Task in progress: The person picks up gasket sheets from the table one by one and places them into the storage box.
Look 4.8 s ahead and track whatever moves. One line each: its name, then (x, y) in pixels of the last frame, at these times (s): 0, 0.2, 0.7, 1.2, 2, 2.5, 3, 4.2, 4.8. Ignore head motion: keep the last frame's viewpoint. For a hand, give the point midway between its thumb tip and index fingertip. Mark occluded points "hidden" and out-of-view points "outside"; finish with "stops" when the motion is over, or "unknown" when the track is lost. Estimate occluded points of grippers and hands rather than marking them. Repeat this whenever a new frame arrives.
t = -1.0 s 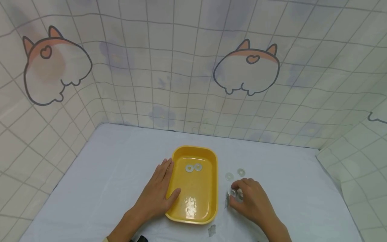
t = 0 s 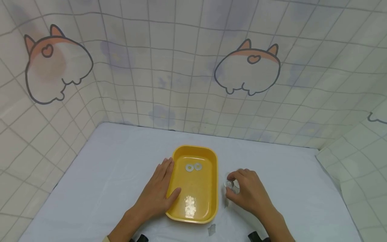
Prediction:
silver metal washer gasket: (229, 184) (228, 183) (225, 178) (220, 174) (213, 166) (207, 167) (204, 167) (197, 174) (197, 174)
right hand: (226, 182) (226, 181) (223, 176) (218, 172) (211, 165) (206, 166) (202, 166) (201, 165) (213, 167)

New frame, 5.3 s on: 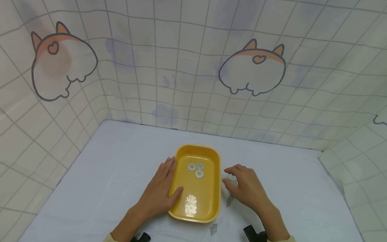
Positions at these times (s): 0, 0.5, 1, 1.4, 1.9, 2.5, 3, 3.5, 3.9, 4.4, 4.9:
right hand: (222, 174) (227, 181) (235, 187) (240, 191) (241, 192) (242, 193) (242, 193) (243, 194) (243, 193) (241, 191) (239, 190)

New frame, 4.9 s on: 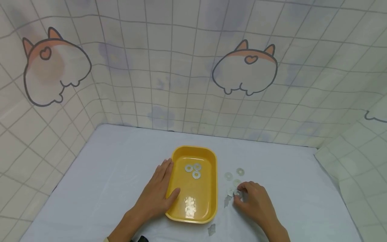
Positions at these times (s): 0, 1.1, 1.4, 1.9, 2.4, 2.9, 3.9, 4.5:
silver metal washer gasket: (237, 192) (234, 186) (233, 185) (231, 182) (229, 179) (225, 175) (213, 167) (210, 166)
right hand: (236, 190) (232, 184) (230, 184) (229, 181) (227, 177) (223, 174) (211, 167) (208, 165)

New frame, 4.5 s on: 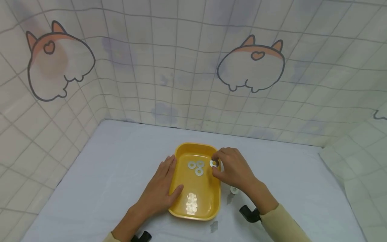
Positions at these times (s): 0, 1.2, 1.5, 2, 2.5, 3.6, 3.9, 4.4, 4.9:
silver metal washer gasket: (213, 163) (208, 177) stops
right hand: (212, 163) (217, 165) (220, 169) (224, 174) (227, 182) (232, 187) stops

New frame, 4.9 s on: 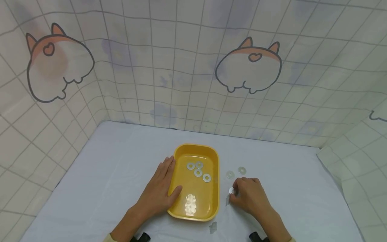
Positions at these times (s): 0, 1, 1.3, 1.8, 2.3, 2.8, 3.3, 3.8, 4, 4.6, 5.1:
silver metal washer gasket: (232, 190) (233, 191) (232, 191) (232, 190) (232, 189) (231, 186) (229, 175) (223, 172) (222, 170) (214, 165) (211, 163)
right hand: (231, 190) (231, 189) (230, 189) (231, 188) (230, 186) (229, 184) (226, 174) (220, 171) (218, 170) (213, 164) (210, 163)

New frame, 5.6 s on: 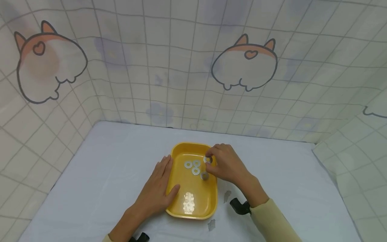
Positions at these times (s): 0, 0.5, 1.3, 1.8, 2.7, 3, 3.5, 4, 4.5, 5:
right hand: (206, 160) (205, 158) (204, 156) (214, 158) (232, 170) (233, 173) (234, 175) stops

